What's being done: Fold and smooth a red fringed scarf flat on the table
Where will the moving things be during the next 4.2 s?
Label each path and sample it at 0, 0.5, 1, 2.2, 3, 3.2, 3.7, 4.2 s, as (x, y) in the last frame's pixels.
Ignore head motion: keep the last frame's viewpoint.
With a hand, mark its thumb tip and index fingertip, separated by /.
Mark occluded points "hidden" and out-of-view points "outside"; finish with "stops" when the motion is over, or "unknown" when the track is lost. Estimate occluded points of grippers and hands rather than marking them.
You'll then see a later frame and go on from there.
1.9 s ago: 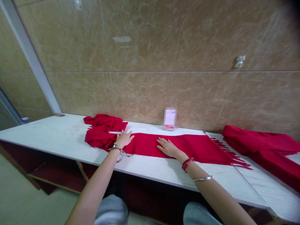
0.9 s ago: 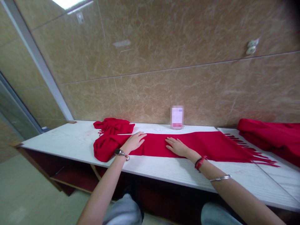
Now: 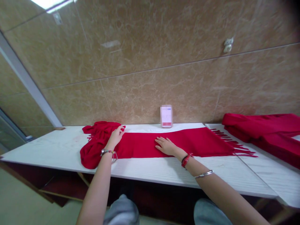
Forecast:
red fringed scarf: (143, 145) (143, 146) (145, 147) (144, 147) (148, 146) stops
left hand: (124, 132)/(125, 129) (128, 134)/(132, 135) (132, 154)/(139, 146) (118, 156)/(130, 153) (146, 150)/(145, 143) (145, 149)/(145, 142) (149, 141)/(150, 135) (144, 141)/(145, 137)
right hand: (156, 146)/(155, 141) (156, 146)/(154, 140) (155, 148)/(153, 142) (155, 148)/(153, 142) (153, 153)/(151, 142) (152, 155)/(151, 144) (153, 145)/(153, 137) (154, 145)/(154, 138)

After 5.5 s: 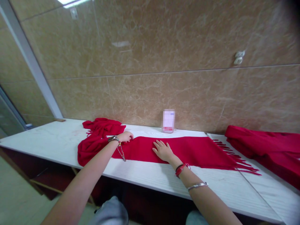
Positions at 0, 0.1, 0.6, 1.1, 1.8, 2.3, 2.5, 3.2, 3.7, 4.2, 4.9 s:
red fringed scarf: (144, 149) (145, 149) (144, 149) (143, 148) (142, 149) (142, 149) (145, 149) (147, 149) (140, 148) (149, 148) (151, 148)
left hand: (131, 140)/(133, 141) (131, 140)/(133, 140) (132, 138)/(131, 138) (127, 138)/(128, 135) (126, 138)/(127, 135) (126, 135)/(130, 134) (137, 140)/(140, 137) (142, 145)/(143, 140) (136, 144)/(137, 139) (138, 142)/(139, 138) (140, 144)/(140, 139)

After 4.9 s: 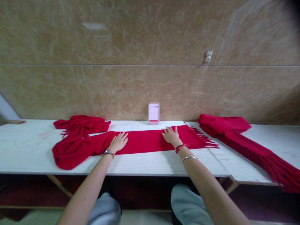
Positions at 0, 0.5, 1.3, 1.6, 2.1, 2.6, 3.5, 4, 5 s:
red fringed scarf: (138, 142) (138, 141) (142, 137) (140, 138) (139, 138) (139, 137) (149, 129) (181, 131) (180, 133)
left hand: (127, 139)/(127, 134) (128, 137)/(130, 133) (135, 132)/(134, 132) (134, 133)/(134, 133) (133, 133)/(134, 133) (135, 133)/(135, 133) (149, 114)/(149, 113) (183, 112)/(183, 112) (169, 146)/(170, 135)
right hand: (161, 133)/(162, 130) (146, 154)/(142, 147) (142, 149)/(141, 148) (142, 151)/(138, 149) (142, 151)/(140, 151) (139, 150)/(139, 152) (163, 134)/(158, 133) (206, 131)/(198, 127) (199, 140)/(191, 138)

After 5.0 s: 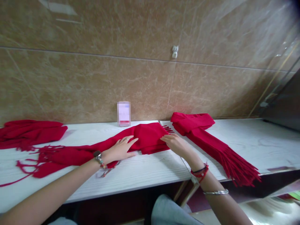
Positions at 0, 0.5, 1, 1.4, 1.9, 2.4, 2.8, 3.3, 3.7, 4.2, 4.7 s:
red fringed scarf: (144, 137) (130, 136) (124, 142) (122, 139) (124, 137) (125, 136) (125, 137) (126, 138) (125, 138) (123, 140) (119, 142)
left hand: (135, 152)/(138, 139) (88, 140)/(105, 131) (89, 159)/(103, 143) (137, 148)/(143, 140) (130, 145)/(138, 143) (132, 144)/(136, 144) (129, 146)/(137, 148) (132, 151)/(142, 150) (134, 152)/(140, 152) (145, 156)/(149, 145) (139, 150)/(140, 139)
right hand: (167, 142)/(160, 141) (167, 140)/(163, 140) (162, 142)/(157, 142) (160, 139)/(155, 139) (160, 140)/(158, 141) (165, 141)/(161, 141) (165, 140)/(163, 142) (165, 143)/(163, 146) (166, 145)/(164, 148) (154, 135)/(151, 131) (156, 134)/(152, 132)

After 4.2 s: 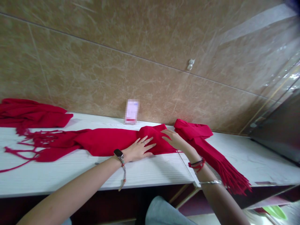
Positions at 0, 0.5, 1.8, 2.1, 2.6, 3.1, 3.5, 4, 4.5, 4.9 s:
red fringed scarf: (131, 137) (124, 138) (127, 139) stops
left hand: (153, 155)/(156, 145) (145, 149)/(146, 139) (154, 138)/(153, 131) (153, 139)/(153, 132) (153, 139)/(154, 134) (153, 139)/(153, 133) (153, 139)/(150, 131) (153, 139)/(151, 132) (153, 140)/(146, 130) (152, 139)/(146, 131)
right hand: (162, 137)/(159, 133) (160, 137)/(156, 134) (157, 130)/(155, 127) (163, 126)/(163, 125) (162, 124)/(159, 121) (162, 130)/(160, 129) (155, 131)/(152, 126) (154, 135)/(150, 129) (161, 132)/(159, 126) (163, 137)/(159, 134)

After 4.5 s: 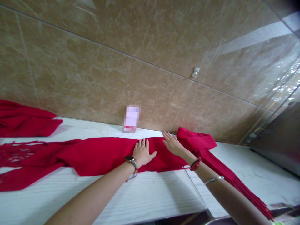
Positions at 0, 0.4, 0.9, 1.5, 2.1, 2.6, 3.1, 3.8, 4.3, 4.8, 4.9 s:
red fringed scarf: (126, 149) (125, 149) (124, 149) (123, 153) (118, 153) (128, 152) (127, 154) (129, 152) stops
left hand: (156, 152)/(147, 140) (155, 151)/(147, 140) (154, 151)/(148, 141) (142, 151)/(137, 139) (42, 170)/(51, 149) (7, 135)/(18, 131) unknown
right hand: (163, 142)/(161, 135) (165, 148)/(160, 144) (156, 147)/(152, 141) (161, 137)/(160, 130) (107, 160)/(107, 150) (107, 160)/(107, 150) (96, 178)/(94, 161) (110, 156)/(109, 150) (109, 162)/(105, 150) (112, 157)/(110, 151) (114, 157)/(111, 152)

